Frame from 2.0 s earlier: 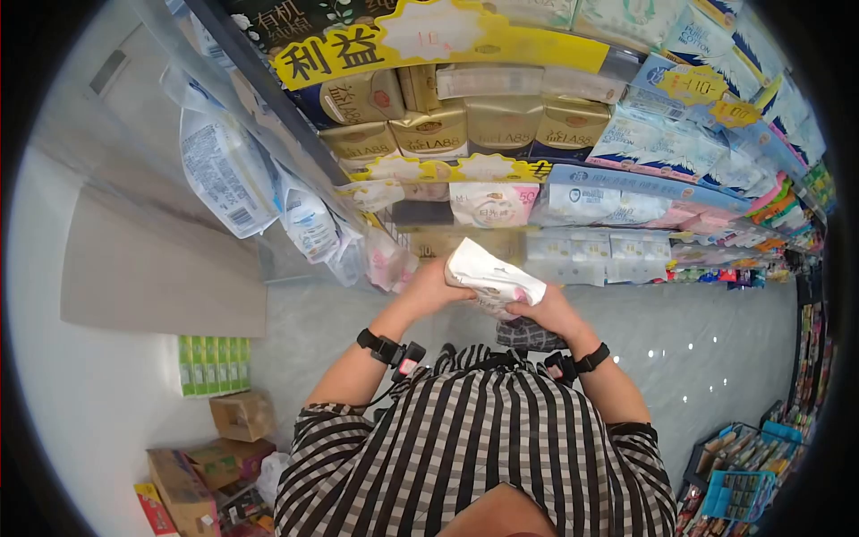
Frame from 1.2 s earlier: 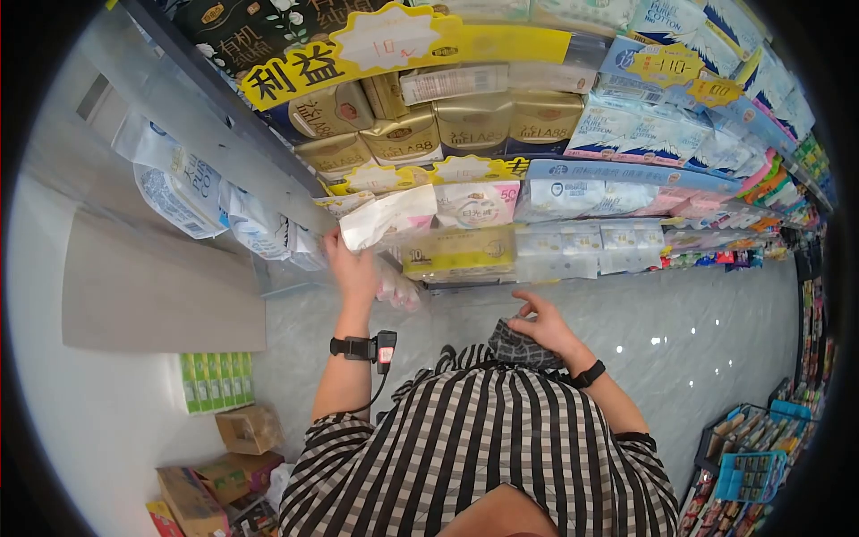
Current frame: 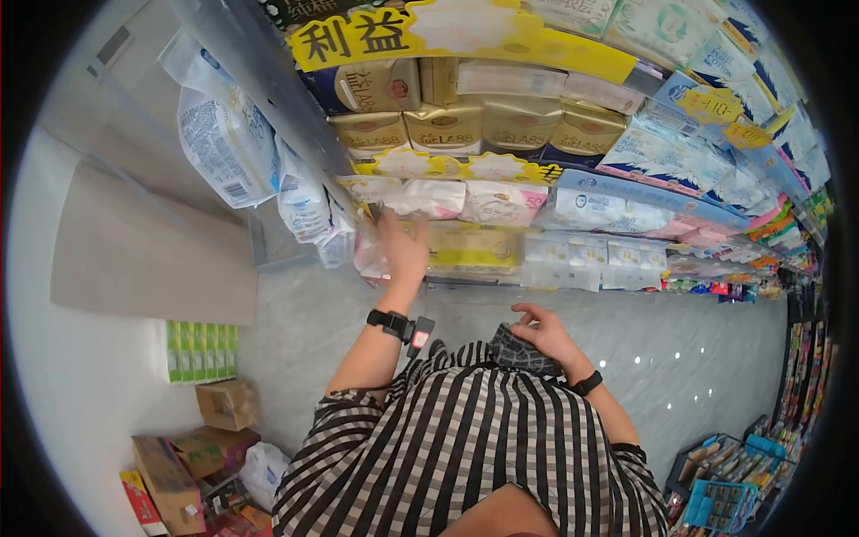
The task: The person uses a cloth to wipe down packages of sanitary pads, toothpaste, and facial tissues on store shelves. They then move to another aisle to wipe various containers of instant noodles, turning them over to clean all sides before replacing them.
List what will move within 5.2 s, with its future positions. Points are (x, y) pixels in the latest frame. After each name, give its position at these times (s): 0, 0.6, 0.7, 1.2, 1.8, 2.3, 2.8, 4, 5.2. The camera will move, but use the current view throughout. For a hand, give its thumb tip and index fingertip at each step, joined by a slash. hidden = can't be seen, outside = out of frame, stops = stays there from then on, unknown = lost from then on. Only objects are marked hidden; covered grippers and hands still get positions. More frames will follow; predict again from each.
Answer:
dark gray patterned cloth: (522, 352) (522, 350) (522, 353) (521, 354) (536, 352) (581, 348) (649, 305) (743, 255) (747, 248)
left hand: (420, 218)/(383, 202) (458, 254)/(451, 214) (454, 232)/(453, 194) (437, 228)/(438, 195) (468, 244)/(471, 219) (568, 265)/(579, 248) (575, 254)/(574, 238) (614, 264)/(620, 250) (678, 297)/(677, 282)
right hand: (513, 330)/(514, 311) (518, 328)/(518, 315) (519, 329)/(516, 321) (524, 367)/(514, 331) (534, 353)/(535, 327) (586, 337)/(586, 321) (658, 296)/(663, 286) (743, 253)/(754, 249) (747, 259)/(751, 242)

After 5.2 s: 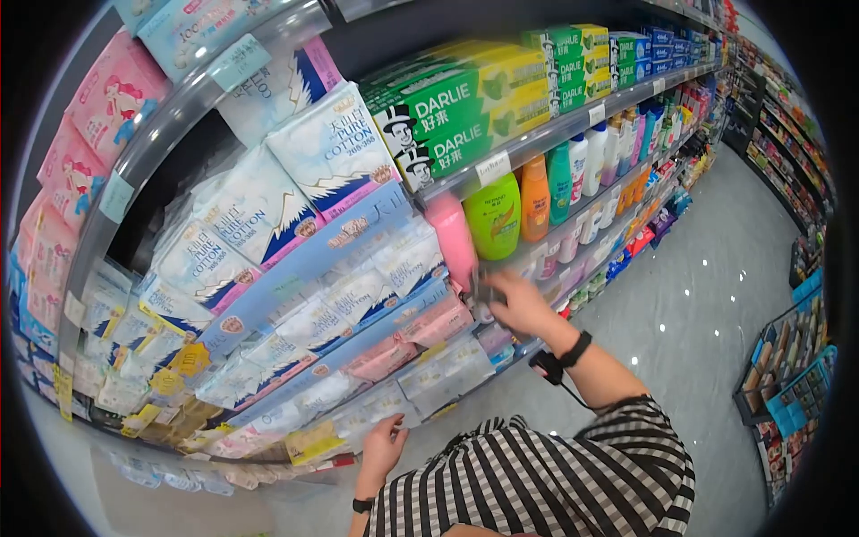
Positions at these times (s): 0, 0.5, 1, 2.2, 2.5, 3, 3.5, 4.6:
dark gray patterned cloth: (483, 294) (482, 303) (494, 320) (536, 151) (376, 150) (329, 169) (315, 369) (62, 116)
left hand: (407, 431)/(401, 415) (416, 428)/(410, 412) (421, 433)/(414, 417) (408, 427)/(403, 413) (407, 419)/(401, 404) (419, 419)/(410, 407) (409, 433)/(399, 422) (370, 441)/(360, 427)
right hand: (495, 305)/(486, 279) (494, 313)/(484, 286) (498, 315)/(489, 287) (540, 168)/(544, 129) (416, 183)/(364, 142) (380, 183)/(326, 175) (342, 347)/(309, 365) unknown

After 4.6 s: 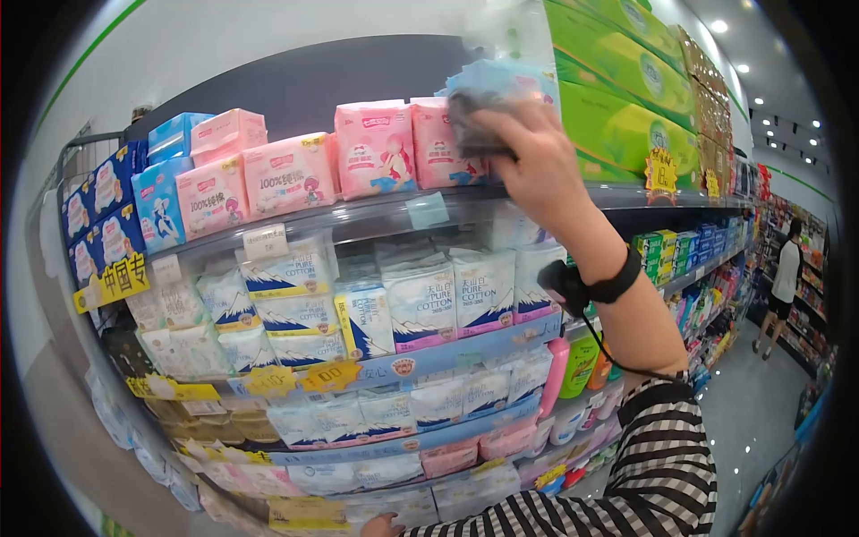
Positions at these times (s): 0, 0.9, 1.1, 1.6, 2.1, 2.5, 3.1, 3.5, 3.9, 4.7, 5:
dark gray patterned cloth: (476, 126) (563, 126) (517, 205) (615, 187) (450, 415) (484, 388) (576, 149) (582, 150) (582, 98) (490, 173) (388, 205)
left hand: (403, 527)/(393, 514) (388, 523)/(390, 515) (389, 521)/(392, 514) (433, 498)/(439, 481) (451, 424)/(441, 390) (484, 419)/(459, 380) (453, 464)/(453, 446) (408, 480)/(406, 465) (403, 488)/(396, 473) (393, 501)/(385, 487) (390, 524)/(378, 510)
right hand: (501, 146)/(479, 118) (561, 129)/(564, 100) (543, 221)/(523, 194) (610, 208)/(628, 173) (466, 430)/(461, 392) (508, 412)/(496, 345) (593, 164)/(590, 130) (596, 174)/(582, 142) (584, 118)/(587, 82) (511, 229)/(485, 182) (417, 237)/(399, 187)

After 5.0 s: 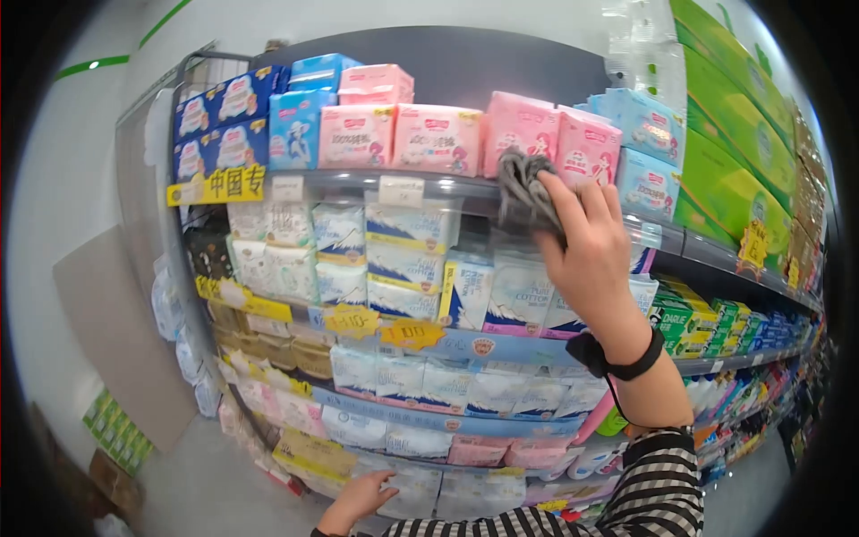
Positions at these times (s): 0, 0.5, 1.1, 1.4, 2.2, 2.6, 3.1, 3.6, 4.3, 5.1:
dark gray patterned cloth: (532, 193) (421, 280) (268, 177) (207, 182) (156, 168) (155, 171) (223, 135) (286, 207) (554, 222) (742, 216)
left hand: (397, 491)/(392, 474) (352, 531)/(342, 513) (220, 458)/(219, 443) (215, 452)/(215, 441) (187, 462)/(187, 451) (191, 468)/(190, 456) (204, 454)/(212, 450) (238, 463)/(241, 450) (349, 512)/(346, 495) (380, 508)/(379, 491)
right hand: (547, 229)/(548, 181) (454, 296)/(440, 256) (278, 203)/(272, 169) (218, 205)/(208, 176) (162, 170)/(163, 154) (159, 185)/(159, 166) (228, 154)/(224, 123) (305, 225)/(291, 190) (586, 247)/(582, 200) (738, 226)/(751, 213)

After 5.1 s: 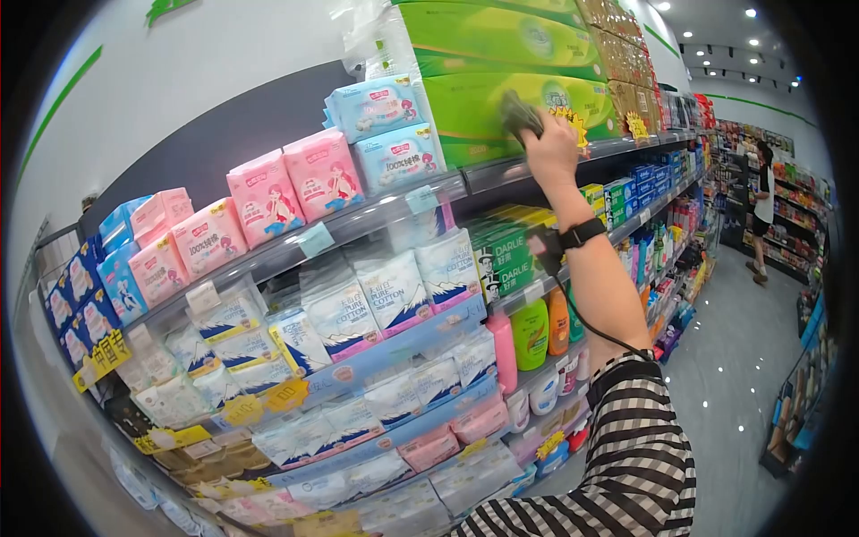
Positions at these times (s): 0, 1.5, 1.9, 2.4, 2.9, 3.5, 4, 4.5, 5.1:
dark gray patterned cloth: (521, 118) (252, 281) (152, 362) (98, 375) (93, 433) (393, 362) (452, 454) outside hidden
left hand: outside/(382, 527) outside outside outside outside outside (406, 535)/(403, 522) (508, 521)/(504, 511) outside/(616, 536)
right hand: (521, 129)/(531, 109) (269, 297)/(255, 266) (162, 365)/(145, 341) (113, 385)/(99, 375) (109, 441)/(100, 433) (396, 383)/(395, 363) (468, 470)/(455, 444) (653, 536)/(643, 532) unknown

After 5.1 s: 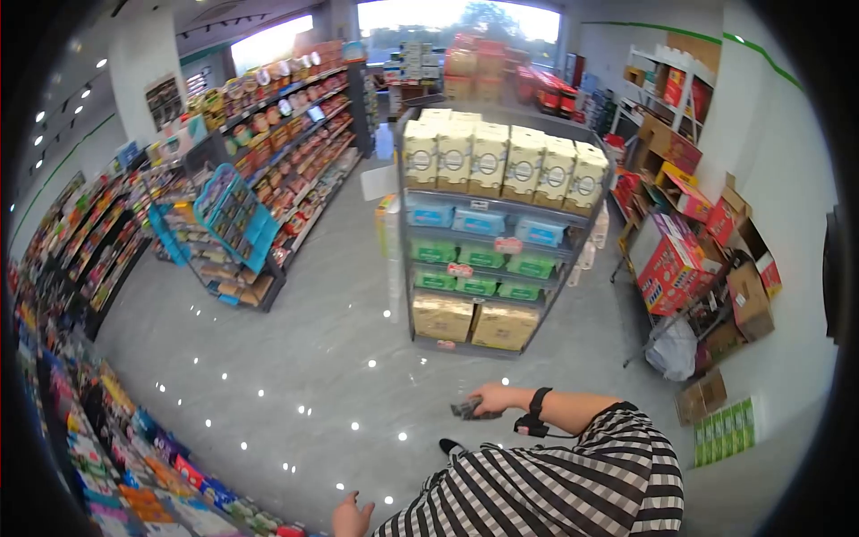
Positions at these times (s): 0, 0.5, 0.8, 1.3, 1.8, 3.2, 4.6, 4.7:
dark gray patterned cloth: (472, 408) (535, 230) (575, 210) (603, 163) (574, 199) (554, 226) (495, 157) (470, 184)
left hand: (372, 503)/(353, 490) (436, 355)/(423, 337) (532, 195)/(535, 170) (582, 156)/(589, 153) (580, 160)/(587, 158) (577, 162)/(584, 157) (513, 149)/(518, 148) (517, 148)/(513, 143)
right hand: (475, 416)/(467, 400) (545, 243)/(540, 224) (584, 223)/(582, 204) (609, 179)/(611, 159) (581, 216)/(574, 200) (564, 239)/(556, 224) (502, 170)/(500, 153) (476, 200)/(470, 185)

